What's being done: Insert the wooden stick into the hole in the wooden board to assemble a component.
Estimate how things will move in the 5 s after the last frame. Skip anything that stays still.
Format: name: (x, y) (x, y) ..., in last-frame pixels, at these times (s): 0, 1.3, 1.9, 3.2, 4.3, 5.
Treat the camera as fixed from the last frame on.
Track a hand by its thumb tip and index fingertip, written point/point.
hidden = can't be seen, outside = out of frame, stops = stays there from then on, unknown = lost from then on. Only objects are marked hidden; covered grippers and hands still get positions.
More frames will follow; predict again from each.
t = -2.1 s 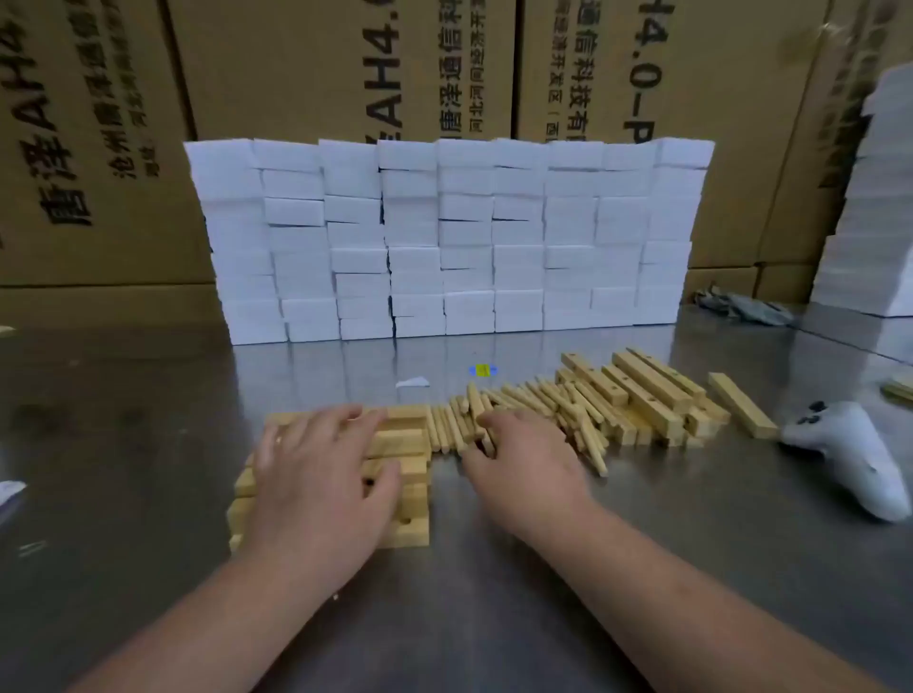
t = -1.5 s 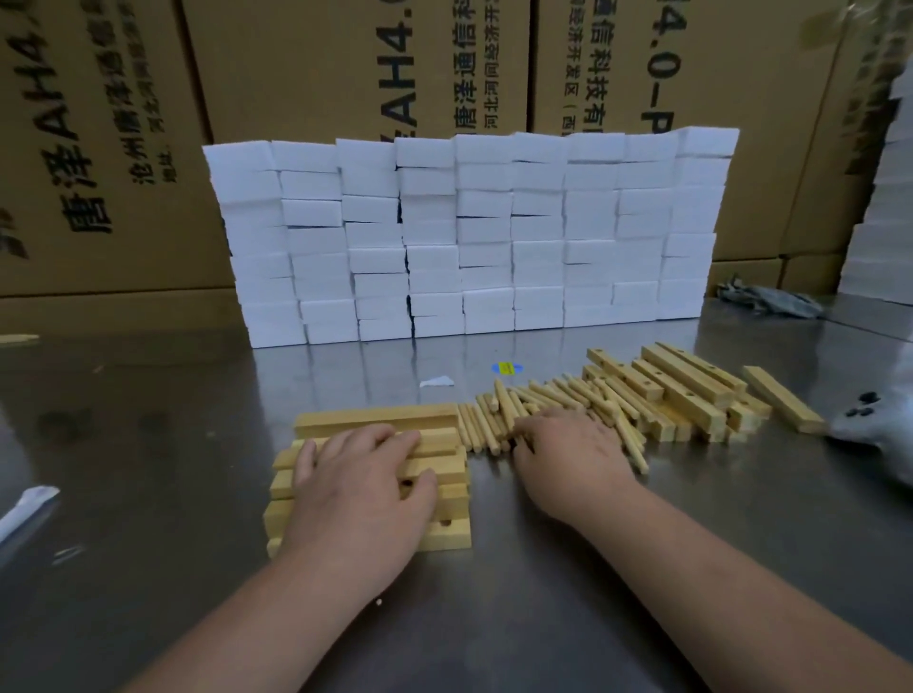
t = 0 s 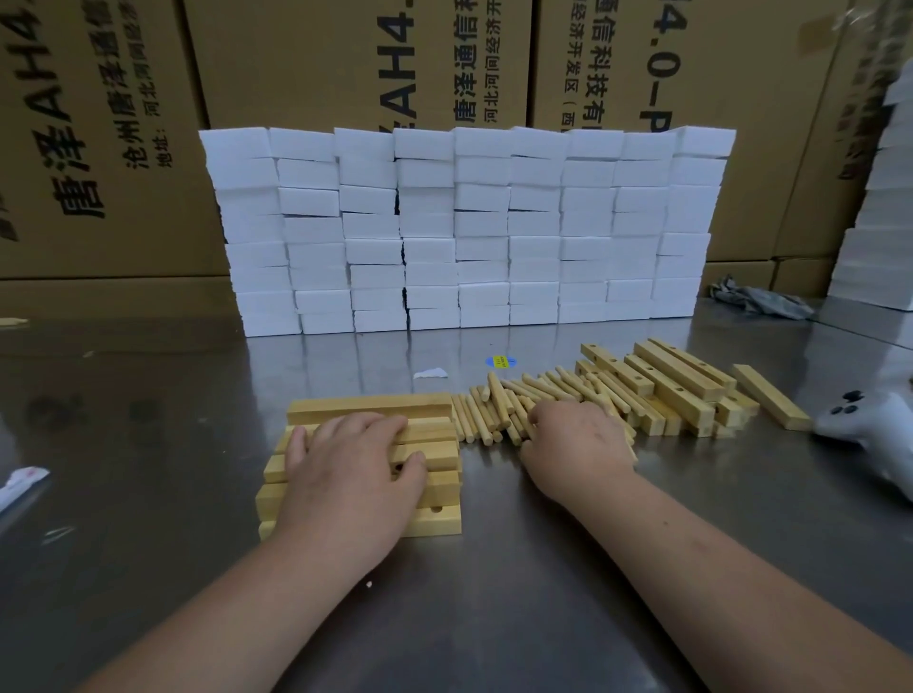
wooden bar with holes: (374, 433) (423, 391) (396, 369) (388, 371) (399, 380) (408, 393)
round wooden stick: hidden (546, 360) (480, 453) (438, 441) (436, 465) (440, 469)
left hand: (416, 433)/(409, 395) (408, 427)/(412, 389) (407, 381)/(399, 359) (363, 377)/(389, 347) (389, 401)/(424, 367) (400, 410)/(438, 397)
right hand: (539, 432)/(535, 438) (490, 390)/(515, 406) (426, 432)/(480, 452) (431, 436)/(424, 449) (419, 460)/(402, 495) (429, 491)/(406, 468)

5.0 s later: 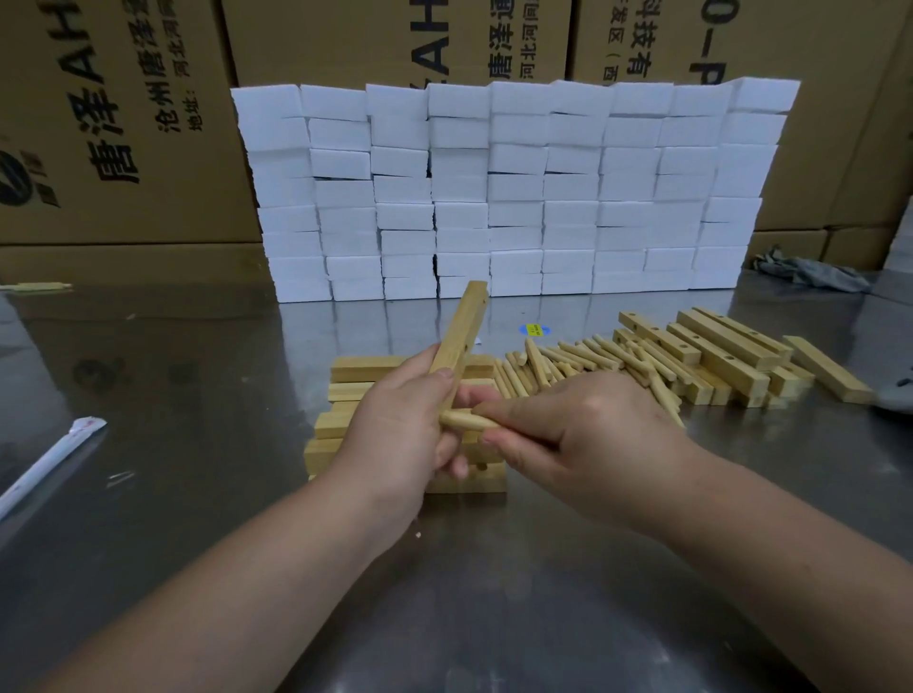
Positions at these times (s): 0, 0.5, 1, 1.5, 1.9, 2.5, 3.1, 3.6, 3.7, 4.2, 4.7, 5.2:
wooden bar with holes: (456, 350) (438, 333) (395, 331) (400, 327) (409, 323) (407, 312) (427, 319) (428, 319) (428, 319) (445, 327) (457, 339) (457, 344)
round wooden stick: (492, 424) (486, 406) (487, 361) (494, 365) (504, 373) (480, 400) (488, 418) (487, 420) (488, 420) (498, 434) (517, 450) (516, 459)
round wooden stick: hidden hidden hidden hidden hidden (539, 326) (502, 336) (502, 337) (503, 339) (511, 352) (523, 366) (523, 368)
left hand: (449, 367)/(488, 354) (415, 334)/(447, 327) (420, 334)/(401, 324) (431, 343)/(396, 314) (433, 347)/(410, 312) (404, 343)/(411, 304) (410, 333)/(430, 297) (414, 333)/(432, 296) (413, 333)/(433, 296) (433, 343)/(459, 308) (440, 373)/(472, 314) (449, 347)/(480, 321)
right hand: (481, 446)/(457, 423) (529, 369)/(494, 387) (548, 396)/(540, 367) (541, 403)/(555, 387) (557, 388)/(566, 391) (589, 318)/(579, 323) (547, 344)/(548, 352) (547, 345)/(539, 351) (545, 344)/(542, 352) (534, 357)/(535, 377) (519, 357)/(515, 384) (521, 356)/(511, 380)

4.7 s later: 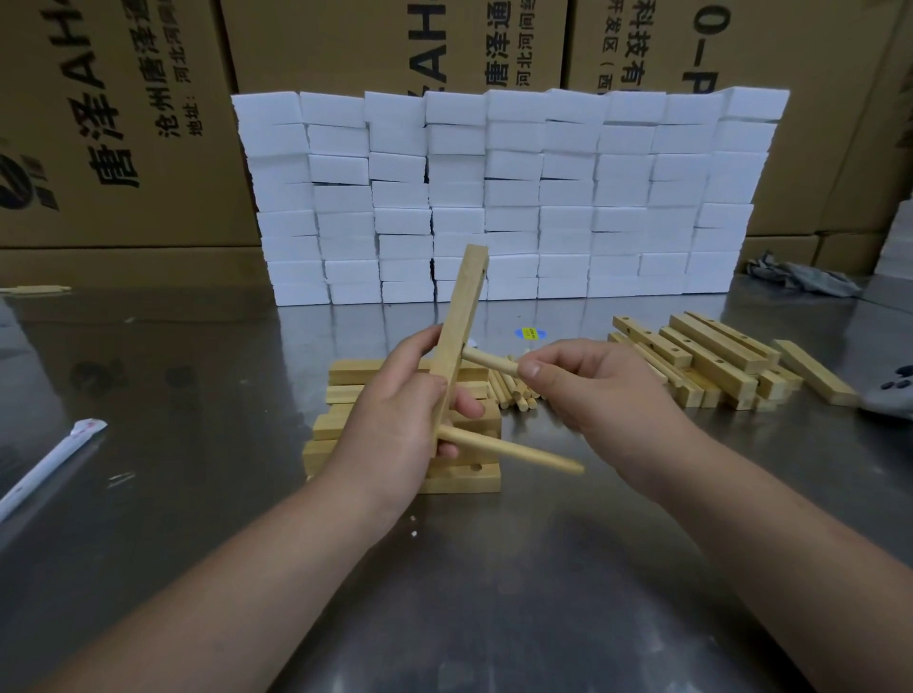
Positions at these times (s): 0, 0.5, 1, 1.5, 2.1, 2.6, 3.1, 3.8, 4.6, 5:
wooden bar with holes: (452, 343) (452, 348) (450, 350) (458, 362) (457, 373) (438, 354) (437, 350) (441, 354) (453, 366) (460, 395)
round wooden stick: (511, 450) (509, 459) (510, 461) (511, 477) (517, 491) (511, 449) (503, 454) (502, 459) (508, 477) (513, 516)
round wooden stick: (516, 369) (516, 371) (517, 374) (519, 384) (519, 397) (516, 365) (514, 370) (514, 377) (533, 391) (543, 424)
left hand: (436, 376)/(467, 318) (444, 351)/(474, 326) (446, 355)/(467, 309) (452, 364)/(470, 314) (450, 368)/(484, 394) (430, 350)/(467, 328) (425, 351)/(457, 320) (430, 354)/(454, 318) (445, 365)/(469, 301) (450, 380)/(486, 308)
right hand: (512, 360)/(508, 386) (514, 359)/(504, 383) (514, 359)/(506, 396) (509, 368)/(503, 419) (496, 393)/(505, 411) (601, 299)/(552, 340) (556, 407)/(581, 387) (605, 418)/(591, 408) (537, 343)/(532, 347) (547, 337)/(538, 349)

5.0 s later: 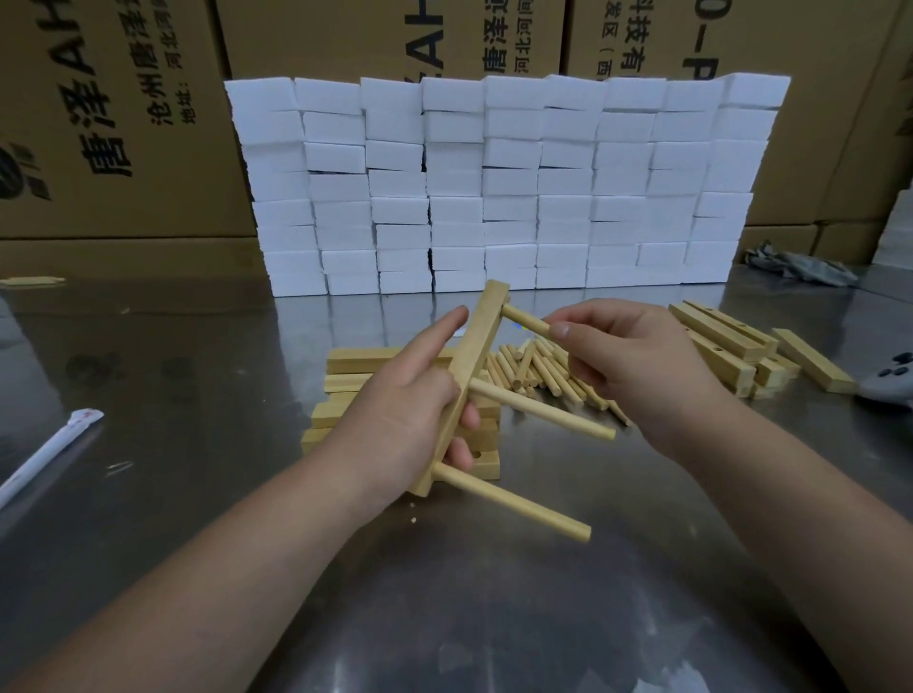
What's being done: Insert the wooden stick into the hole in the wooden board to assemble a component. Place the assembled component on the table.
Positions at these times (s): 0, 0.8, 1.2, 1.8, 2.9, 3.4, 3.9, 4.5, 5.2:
wooden bar with holes: (459, 381) (451, 408) (450, 421) (443, 426) (437, 418) (415, 393) (441, 395) (489, 337) (358, 339)
round wooden stick: (512, 502) (504, 539) (503, 555) (500, 558) (488, 553) (380, 399) (319, 318) (421, 248) (317, 289)
round wooden stick: (542, 410) (534, 441) (535, 459) (533, 456) (523, 451) (462, 323) (442, 288) (504, 258) (364, 296)
round wooden stick: (559, 336) (551, 358) (551, 374) (547, 378) (541, 374) (523, 277) (545, 265) (585, 263) (408, 302)
left hand: (449, 367)/(485, 294) (472, 354)/(486, 290) (471, 370)/(488, 314) (473, 365)/(509, 335) (460, 359)/(486, 314) (452, 347)/(495, 363) (459, 348)/(522, 392) (423, 328)/(408, 297) (322, 340)/(309, 334)
right hand: (547, 323)/(538, 335) (528, 338)/(514, 374) (525, 356)/(522, 389) (521, 369)/(528, 384) (517, 355)/(554, 407) (571, 331)/(541, 301) (515, 381)/(504, 371) (538, 339)/(535, 330) (542, 353)/(534, 361)

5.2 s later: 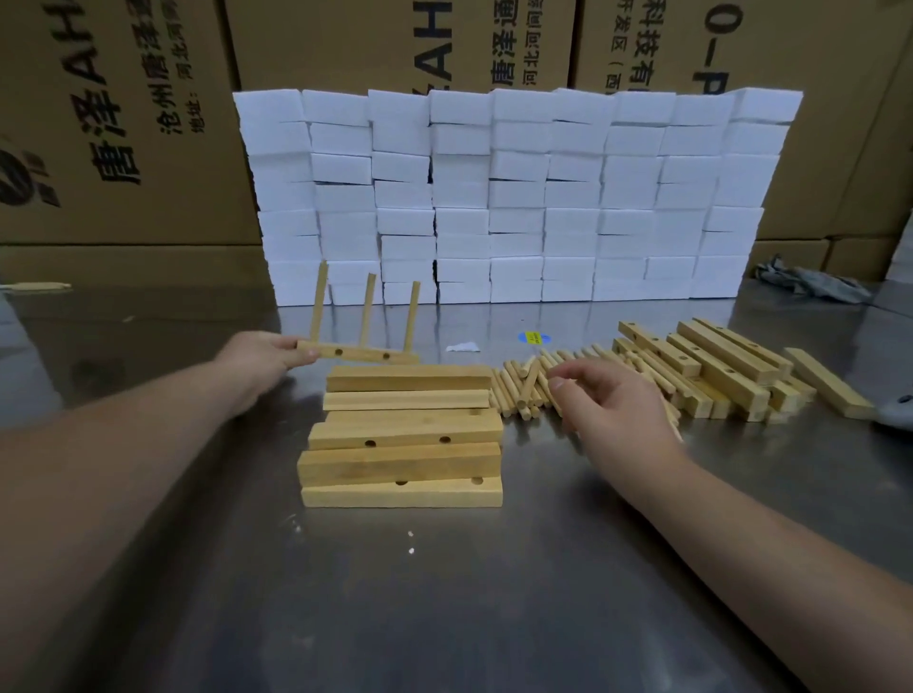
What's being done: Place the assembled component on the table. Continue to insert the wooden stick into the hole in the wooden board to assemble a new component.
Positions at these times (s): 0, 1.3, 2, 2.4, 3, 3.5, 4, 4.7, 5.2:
wooden bar with holes: (359, 353) (368, 371) stops
round wooden stick: (318, 303) (331, 317) stops
wooden bar with holes: (408, 379) (408, 379) (420, 381) (402, 359) (416, 329) (448, 328) (418, 312) (437, 332) (443, 342)
round wooden stick: hidden hidden hidden hidden (540, 351) (504, 362) (473, 414) (481, 422) (480, 433)
left hand: (323, 354)/(310, 347) (334, 351)/(340, 360) (391, 388)/(368, 347) (379, 362)/(371, 341) (325, 303)/(377, 320) (397, 326)/(428, 335) (398, 342)/(437, 355) (410, 350)/(442, 361) (412, 355)/(448, 333)
right hand: (547, 375)/(539, 383) (577, 402)/(569, 376) (586, 413)/(590, 431) (598, 400)/(588, 383) (568, 352)/(545, 349) (513, 376)/(482, 359) (471, 419)/(460, 384) (461, 416)/(454, 378) (461, 421)/(462, 463)

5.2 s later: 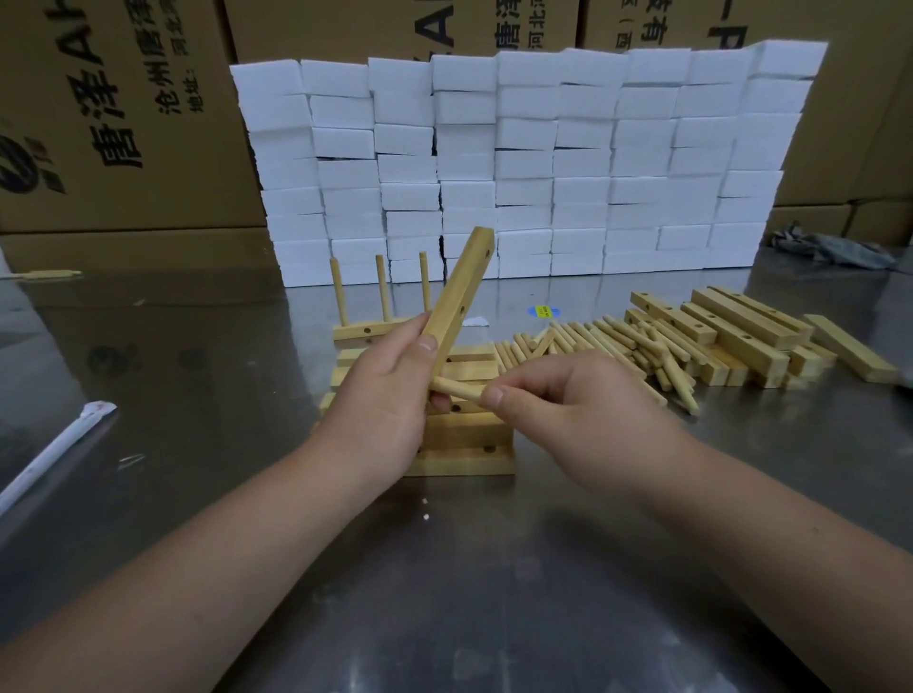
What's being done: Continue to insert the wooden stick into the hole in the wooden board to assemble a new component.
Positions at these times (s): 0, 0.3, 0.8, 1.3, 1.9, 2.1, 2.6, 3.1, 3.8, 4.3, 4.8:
wooden bar with holes: (452, 307) (453, 316) (454, 314) (461, 331) (420, 300) (426, 303) (446, 311) (456, 317) (469, 327) (466, 328) (436, 287)
round wooden stick: (492, 397) (496, 400) (495, 404) (504, 414) (488, 378) (494, 387) (502, 407) (511, 417) (501, 434) (500, 435) (471, 397)
round wooden stick: hidden hidden hidden hidden hidden hidden hidden hidden (546, 369) (551, 384) (546, 316)
left hand: (422, 323)/(457, 301) (431, 329)/(473, 324) (430, 335)/(481, 328) (447, 341)/(473, 368) (403, 319)/(444, 310) (411, 325)/(448, 314) (422, 336)/(445, 299) (436, 342)/(462, 309) (433, 344)/(475, 320) (431, 347)/(471, 317) (392, 329)/(442, 286)
right hand: (473, 386)/(475, 428) (476, 385)/(458, 426) (469, 394)/(460, 440) (468, 410)/(444, 407) (529, 394)/(502, 350) (531, 387)/(520, 384) (520, 397)/(503, 347) (520, 407)/(493, 366) (546, 378)/(538, 334) (549, 382)/(535, 359) (558, 323)/(532, 322)

